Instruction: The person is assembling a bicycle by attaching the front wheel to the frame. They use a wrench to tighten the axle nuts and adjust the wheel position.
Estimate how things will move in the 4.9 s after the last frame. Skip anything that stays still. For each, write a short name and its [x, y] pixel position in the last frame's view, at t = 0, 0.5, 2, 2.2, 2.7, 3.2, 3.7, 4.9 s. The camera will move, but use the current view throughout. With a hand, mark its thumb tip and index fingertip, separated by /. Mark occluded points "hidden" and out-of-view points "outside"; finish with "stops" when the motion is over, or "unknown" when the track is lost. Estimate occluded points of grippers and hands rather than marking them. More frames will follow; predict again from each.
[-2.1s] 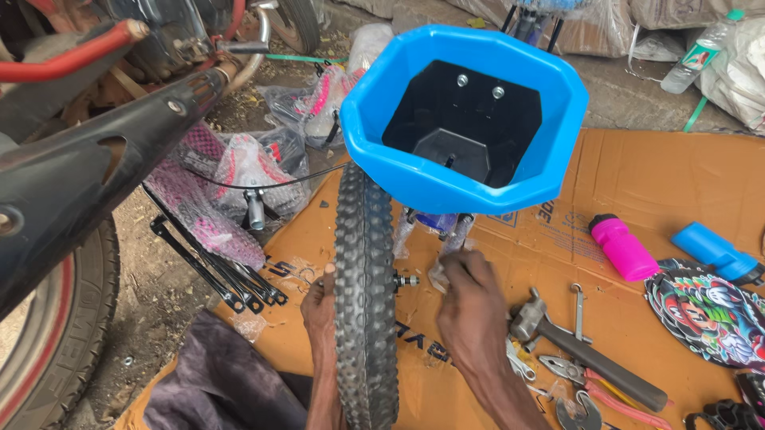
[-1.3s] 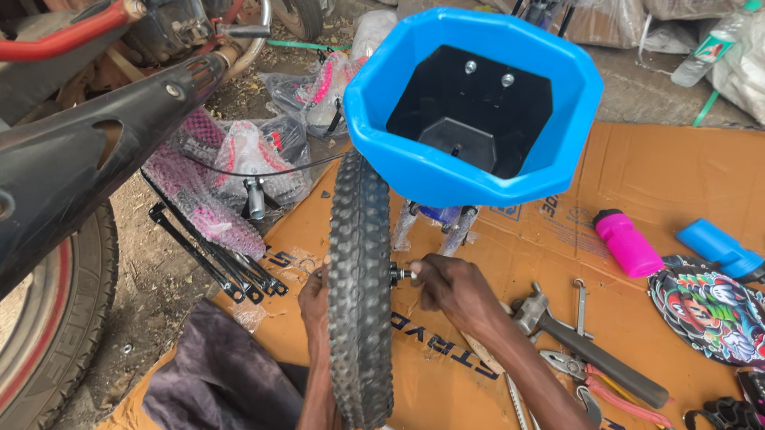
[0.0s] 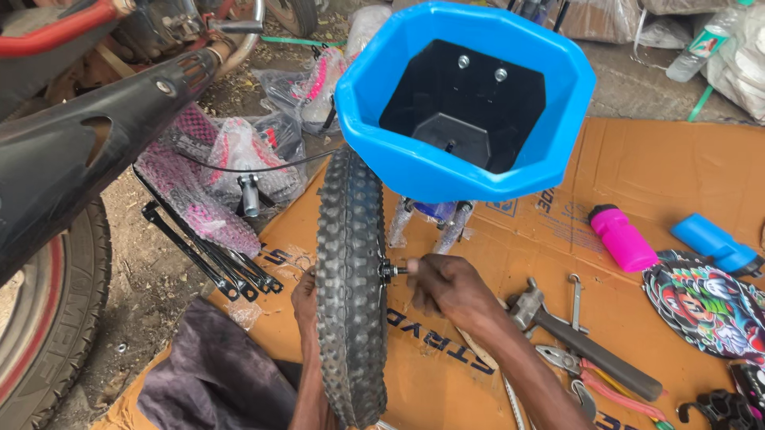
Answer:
small bicycle wheel with knobby black tire: [351, 284] [356, 282] [352, 308] [331, 325] [544, 396] [631, 317] [597, 226] [536, 226]
left hand: [329, 274]/[336, 268] [331, 268]/[339, 270] [345, 311]/[357, 305] [361, 320]/[373, 314] [412, 280]/[420, 258] [544, 295]/[534, 272] [619, 267]/[572, 211] [558, 238]/[535, 216]
right hand: [411, 269]/[416, 287] [415, 262]/[414, 284] [509, 414]/[571, 271] [473, 406]/[502, 289] [632, 420]/[632, 337] [681, 329]/[717, 311] [612, 263]/[602, 255] [555, 264]/[563, 243]

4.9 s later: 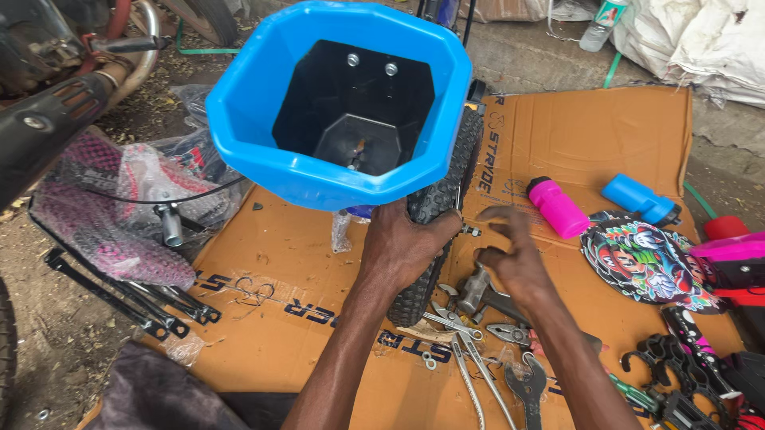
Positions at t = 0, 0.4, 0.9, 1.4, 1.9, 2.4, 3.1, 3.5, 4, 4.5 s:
small bicycle wheel with knobby black tire: [440, 209] [440, 206] [438, 210] [441, 206] [440, 205] [438, 203] [442, 295] [284, 339] [272, 319] [287, 301]
blue bicycle frame with basket: [353, 134] [353, 134] [353, 134] [353, 134] [353, 134] [353, 134] [353, 134] [353, 134] [348, 140] [379, 76]
left hand: [458, 218]/[440, 199] [458, 217]/[439, 195] [455, 215]/[433, 188] [460, 212]/[434, 181] [458, 215]/[440, 192] [455, 215]/[436, 194] [387, 359]/[407, 283] [161, 383]/[182, 324] [148, 378]/[167, 325] [202, 355]/[196, 298]
right hand: [477, 240]/[483, 219] [484, 234]/[481, 228] [487, 236]/[496, 218] [487, 240]/[489, 224] [475, 225]/[469, 230] [495, 238]/[492, 234] [497, 331]/[495, 333] [448, 267]/[447, 259] [387, 230]/[381, 227] [405, 185]/[395, 180]

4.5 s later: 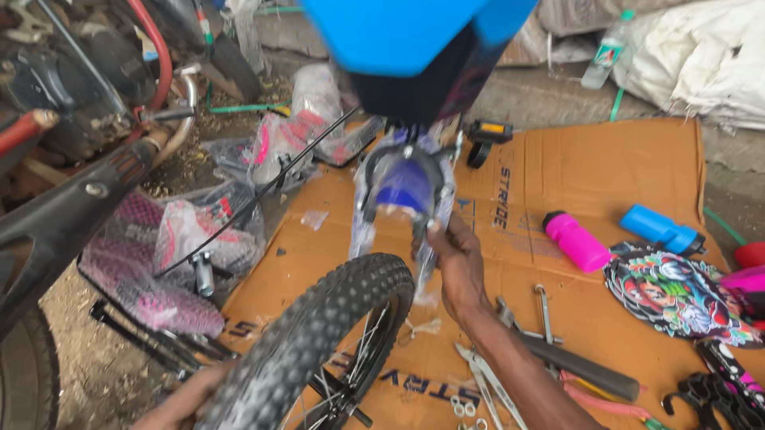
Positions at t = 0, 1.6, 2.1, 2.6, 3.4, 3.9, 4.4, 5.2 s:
small bicycle wheel with knobby black tire: [323, 352] hidden [427, 267] [378, 345] stops
blue bicycle frame with basket: [409, 149] outside [397, 7] [388, 73] [401, 85] [388, 94] [390, 88] [396, 90]
clear plastic fork wrap: [361, 236] [361, 236] [361, 236] [334, 226] [330, 214] [334, 232] [341, 200] [355, 203]
right hand: [431, 233]/[422, 228] [420, 136]/[418, 124] [422, 140]/[406, 150] [432, 159]/[418, 166] [448, 167]/[436, 172] [443, 173]/[434, 175] [451, 163]/[439, 172] [452, 175]/[441, 173]

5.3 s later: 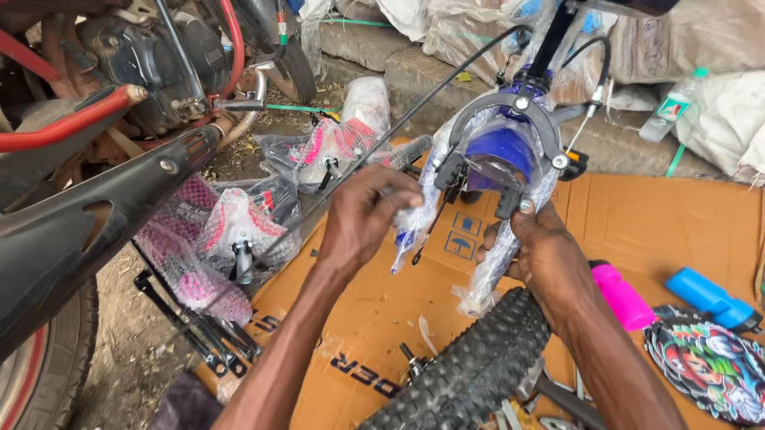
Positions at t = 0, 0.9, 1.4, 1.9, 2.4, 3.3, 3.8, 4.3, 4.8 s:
clear plastic fork wrap: [414, 217] [411, 214] [411, 214] [420, 221] [424, 199] [416, 222] [403, 232] stops
left hand: [416, 194]/[413, 189] [388, 271]/[403, 253] [367, 214]/[369, 205] [394, 285]/[410, 267] [416, 231]/[416, 224] [406, 223]/[406, 220] [447, 313]/[455, 268] [440, 307]/[463, 291] [457, 254]/[465, 252]
right hand: [519, 207]/[504, 201] [527, 210]/[510, 206] [522, 208]/[505, 204] [522, 215]/[508, 207] [516, 203]/[502, 201] [530, 213]/[511, 205] [519, 212]/[499, 207] [517, 219]/[499, 216] [522, 216]/[504, 207]

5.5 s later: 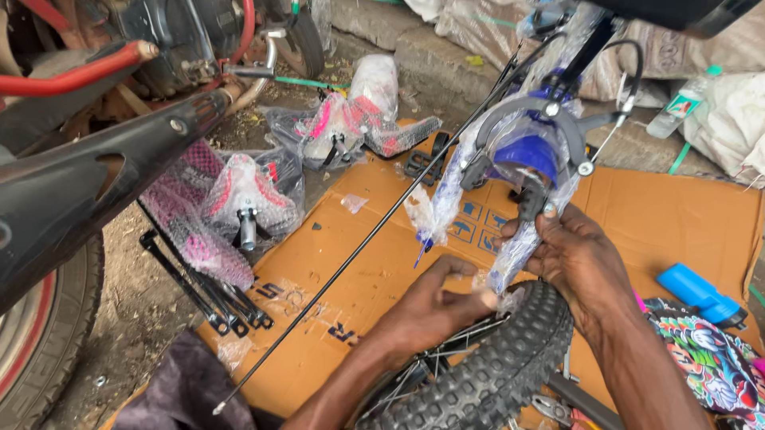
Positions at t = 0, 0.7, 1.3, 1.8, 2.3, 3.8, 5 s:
blue bicycle frame with basket: [538, 129] [528, 125] [535, 121] [535, 124] [537, 127] [543, 135] [542, 145]
clear plastic fork wrap: [502, 277] [491, 278] [497, 255] [489, 258] [496, 259] [492, 272] [493, 285]
left hand: [483, 304]/[470, 280] [468, 282]/[460, 283] [483, 238]/[485, 235] [467, 316]/[477, 282] [464, 308]/[471, 297] [489, 312]/[490, 307] [494, 328]/[476, 324]
right hand: [544, 212]/[522, 205] [532, 209]/[516, 205] [538, 205]/[518, 202] [542, 206]/[518, 204] [542, 209]/[519, 205] [549, 215]/[527, 208] [546, 226]/[527, 223]

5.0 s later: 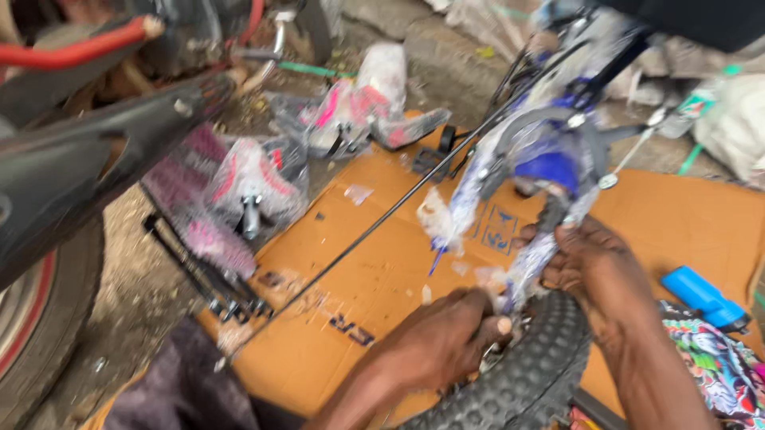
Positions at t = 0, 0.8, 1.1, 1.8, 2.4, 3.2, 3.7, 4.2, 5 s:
small bicycle wheel with knobby black tire: [514, 370] [362, 356] [291, 351] [406, 306] [404, 289] [407, 314] [406, 321] [417, 323] [407, 320]
blue bicycle frame with basket: [559, 143] [518, 120] [516, 127] [504, 153] [483, 151] [485, 181] [481, 179] [489, 183] [480, 185]
clear plastic fork wrap: [441, 220] [441, 220] [441, 220] [441, 220] [441, 220] [420, 245] [411, 256] hidden hidden
clear plastic fork wrap: [512, 282] [508, 288] [508, 288] [508, 288] [508, 288] [508, 288] [508, 288] [490, 304] [473, 309]
left hand: [506, 325]/[486, 321] [365, 364]/[363, 313] [249, 397]/[248, 335] [398, 377]/[365, 314] [397, 361]/[359, 315] [392, 232]/[389, 215] [387, 270]/[379, 283] [419, 237]/[416, 211] [405, 244]/[399, 246]
right hand: [560, 226]/[540, 222] [520, 196]/[510, 185] [515, 204]/[508, 192] [505, 234]/[500, 215] [483, 223]/[480, 215] [493, 258]/[481, 239] [486, 298]/[477, 293] [454, 329]/[465, 321] [539, 270]/[551, 258]

